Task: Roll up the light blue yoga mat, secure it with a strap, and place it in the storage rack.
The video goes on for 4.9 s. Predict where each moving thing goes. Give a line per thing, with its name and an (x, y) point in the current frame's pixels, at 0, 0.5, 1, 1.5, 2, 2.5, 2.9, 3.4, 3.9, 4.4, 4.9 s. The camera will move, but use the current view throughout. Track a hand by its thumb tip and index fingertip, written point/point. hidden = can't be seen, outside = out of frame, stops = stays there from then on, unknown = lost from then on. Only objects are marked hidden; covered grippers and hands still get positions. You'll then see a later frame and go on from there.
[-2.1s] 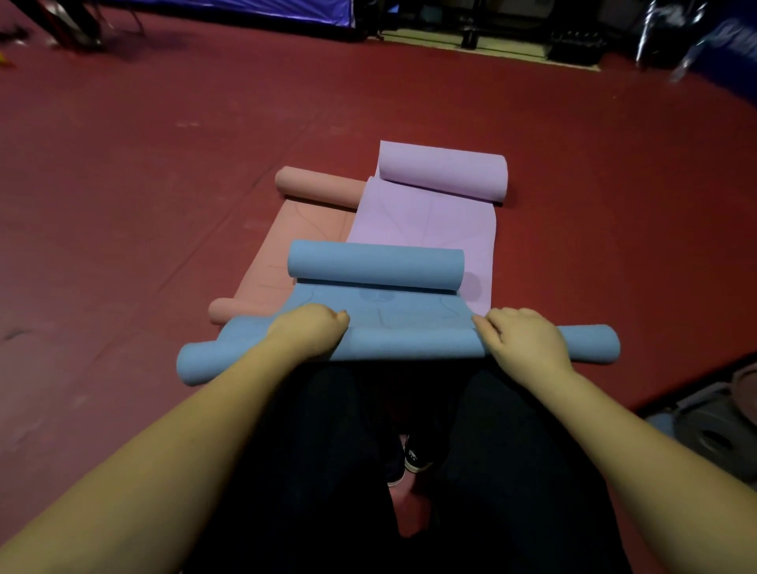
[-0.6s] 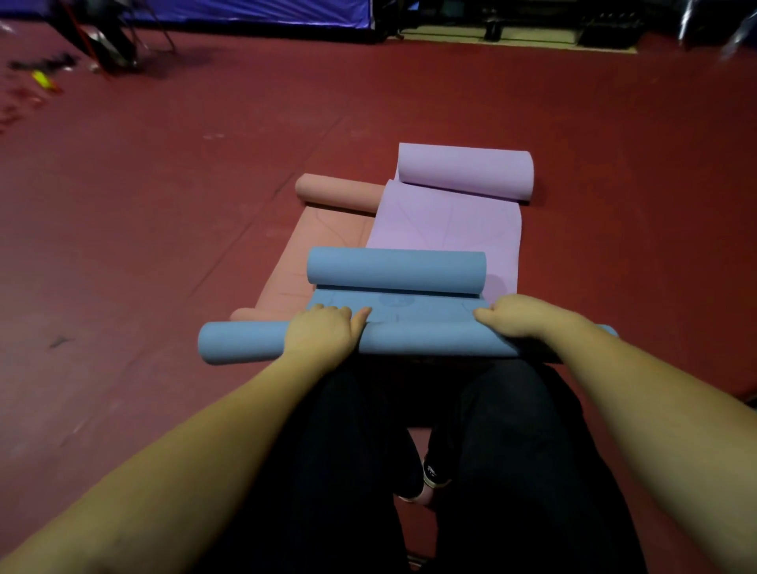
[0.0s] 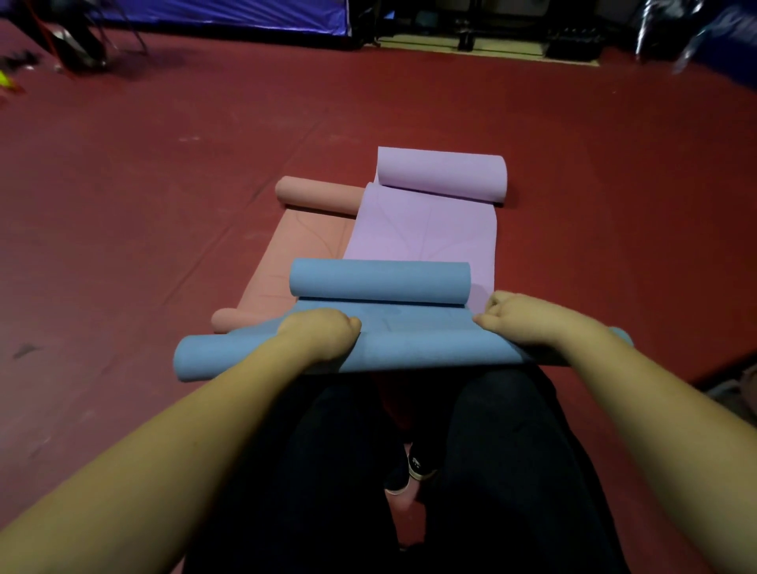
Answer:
light blue yoga mat: (397, 334) (394, 329) (391, 325) (399, 334) (394, 326) (394, 320) (396, 328) (393, 325) (400, 317) (403, 330) (398, 327)
left hand: (339, 329)/(335, 327) (345, 315)/(335, 322) (353, 320)/(324, 341) (344, 310)/(333, 337) (348, 307)/(340, 316) (352, 294)/(330, 318) (352, 296)/(342, 309) (350, 295)/(336, 302) (357, 281)/(334, 304) (360, 301)/(345, 305) (356, 279)/(341, 294)
right hand: (474, 317)/(484, 326) (462, 324)/(486, 337) (456, 307)/(471, 324) (467, 312)/(476, 322) (450, 308)/(479, 329) (448, 297)/(465, 301) (454, 308)/(459, 323) (448, 315)/(473, 327) (449, 289)/(470, 298) (463, 292)/(483, 315) (450, 302)/(475, 322)

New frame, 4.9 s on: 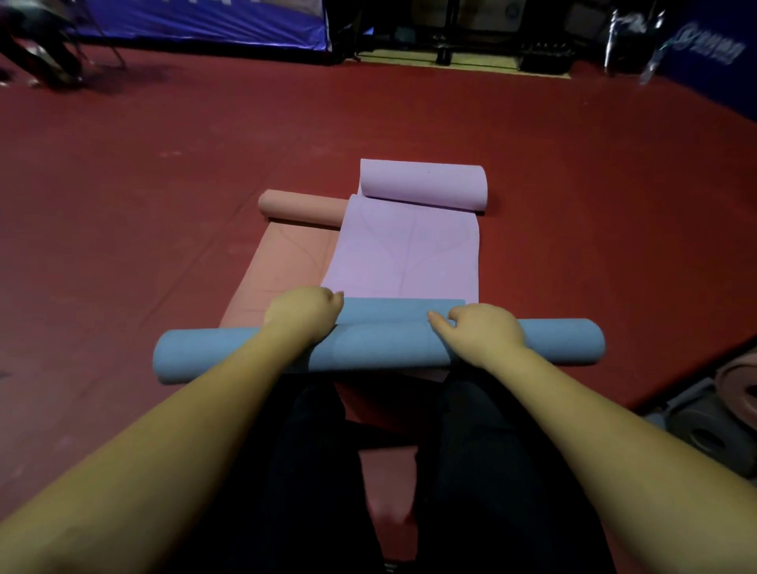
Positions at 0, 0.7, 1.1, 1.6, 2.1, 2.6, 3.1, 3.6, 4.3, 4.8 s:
light blue yoga mat: (381, 340) (389, 347) (386, 344) (382, 340) (390, 334) (389, 346) (377, 340) (386, 339) (394, 352) (384, 341)
left hand: (338, 294)/(324, 309) (343, 302)/(322, 322) (338, 318)/(329, 323) (338, 287)/(324, 307) (345, 298)/(322, 319) (336, 312)/(322, 317) (347, 312)/(332, 316) (347, 317)/(321, 337) (344, 307)/(318, 327) (350, 319)/(341, 335)
right hand: (432, 314)/(457, 332) (440, 311)/(458, 317) (437, 315)/(458, 327) (430, 311)/(453, 325) (428, 298)/(451, 306) (432, 296)/(453, 319) (420, 313)/(449, 325) (422, 306)/(447, 323) (423, 317)/(439, 325) (418, 320)/(444, 321)

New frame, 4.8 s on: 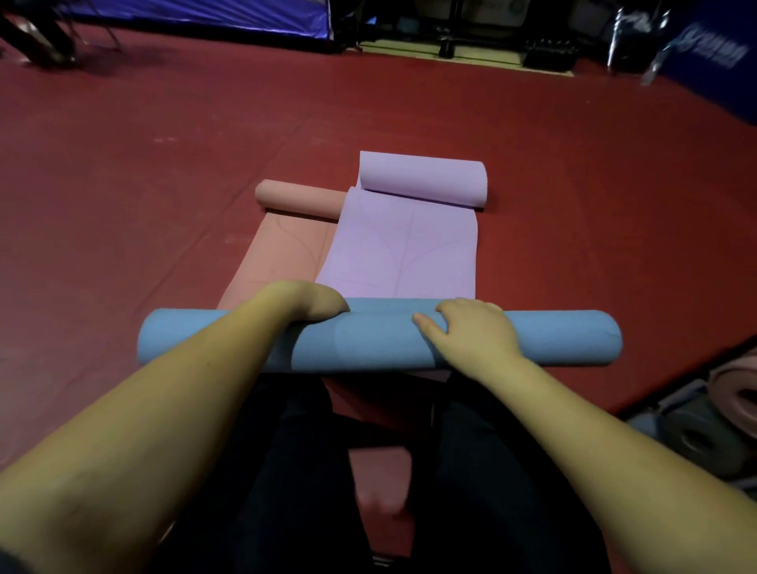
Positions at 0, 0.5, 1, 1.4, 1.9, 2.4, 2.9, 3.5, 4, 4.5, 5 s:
light blue yoga mat: (381, 337) (384, 334) (396, 349) (394, 352) (379, 341) (386, 334) (401, 359) (393, 343) (399, 333) (407, 334) (406, 355)
left hand: (347, 314)/(337, 330) (346, 319)/(315, 334) (345, 299)/(314, 331) (340, 305)/(315, 314) (347, 296)/(329, 302) (353, 311)/(317, 326) (352, 305)/(325, 328) (357, 313)/(346, 330) (360, 306)/(324, 310) (358, 288)/(328, 314) (353, 301)/(331, 306)
right hand: (417, 317)/(442, 319) (412, 298)/(436, 312) (422, 300)/(445, 307) (420, 298)/(443, 316) (405, 315)/(440, 322) (406, 295)/(434, 309) (416, 312)/(430, 320) (408, 317)/(442, 324) (404, 292)/(430, 306) (406, 289)/(427, 296) (413, 293)/(430, 311)

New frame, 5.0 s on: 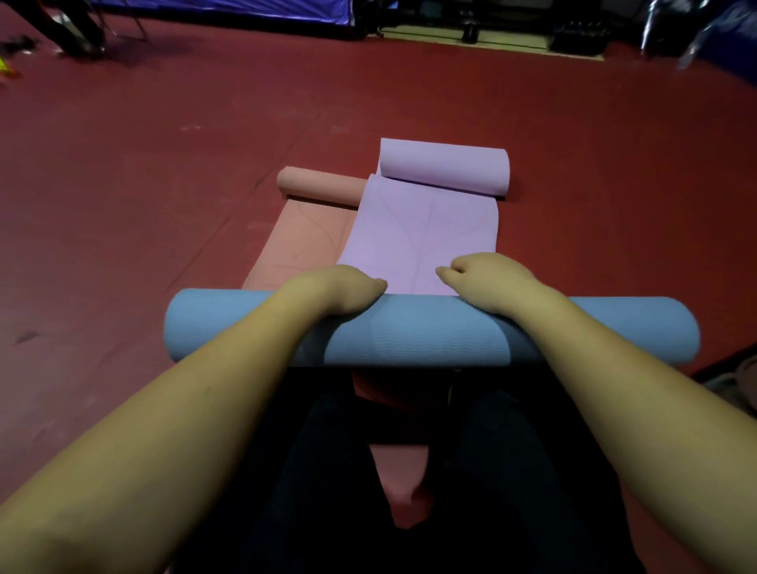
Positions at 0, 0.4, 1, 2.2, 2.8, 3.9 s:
light blue yoga mat: (431, 330) (421, 320) (422, 310) (420, 317) (418, 307) (403, 317)
left hand: (380, 276)/(358, 282) (378, 298)/(367, 317) (380, 274)/(355, 292) (374, 292)/(365, 309) (388, 278)/(354, 294) (382, 284)/(366, 300)
right hand: (439, 270)/(455, 289) (439, 293)/(468, 300) (439, 269)/(460, 283) (441, 284)/(466, 294) (431, 259)/(453, 280) (467, 280)/(484, 290)

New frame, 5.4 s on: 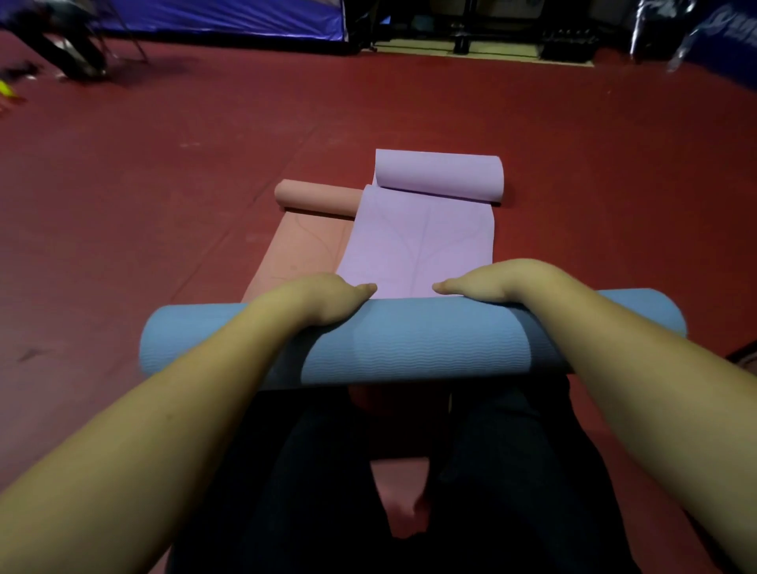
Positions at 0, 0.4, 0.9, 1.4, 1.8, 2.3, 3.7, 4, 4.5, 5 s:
light blue yoga mat: (413, 338) (400, 327) (403, 317) (404, 311) (399, 314) (411, 331) (404, 308) (411, 313) (407, 323) (404, 319)
left hand: (371, 280)/(341, 291) (369, 296)/(358, 315) (380, 251)/(354, 281) (377, 268)/(346, 290) (382, 262)/(348, 288) (379, 271)/(349, 294) (371, 267)/(343, 287) (369, 264)/(337, 291) (371, 278)/(343, 299) (377, 268)/(360, 278)
right hand: (437, 283)/(456, 295) (450, 263)/(475, 289) (444, 273)/(467, 288) (437, 257)/(460, 282) (448, 253)/(469, 281) (437, 275)/(458, 285) (433, 256)/(457, 276) (439, 251)/(464, 267) (440, 268)/(458, 289) (437, 279)/(462, 292)

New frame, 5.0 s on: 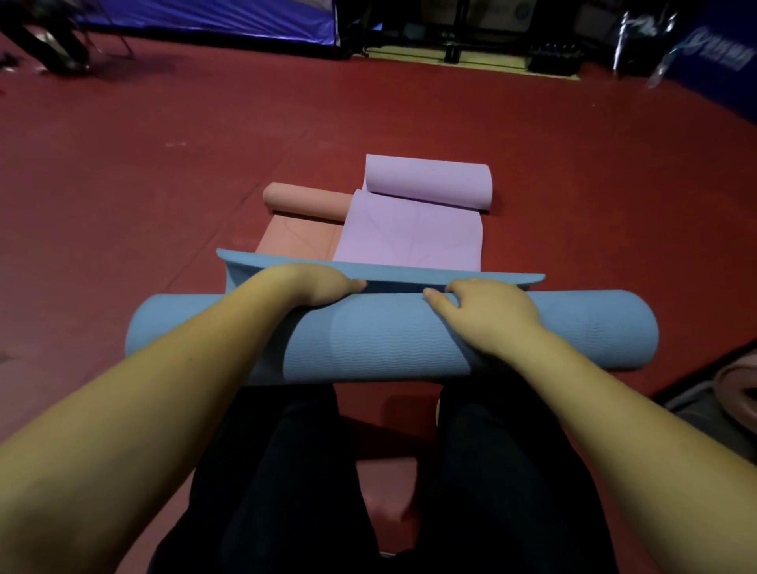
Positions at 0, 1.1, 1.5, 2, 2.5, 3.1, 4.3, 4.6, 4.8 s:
light blue yoga mat: (393, 330) (404, 336) (405, 339) (405, 331) (411, 306) (412, 306) (390, 321) (401, 316) (400, 311)
left hand: (366, 278)/(348, 287) (355, 396)/(359, 300) (362, 399)/(366, 302) (384, 348)/(361, 302) (381, 304)/(353, 298) (355, 358)/(371, 283) (366, 332)/(341, 281) (338, 365)/(359, 369) (319, 345)/(342, 329)
right hand: (426, 291)/(450, 304) (427, 280)/(454, 294) (446, 277)/(455, 269) (443, 242)/(432, 239) (455, 203)/(455, 223) (452, 232)/(461, 251) (404, 277)/(425, 281) (407, 264)/(431, 287) (408, 260)/(431, 284)

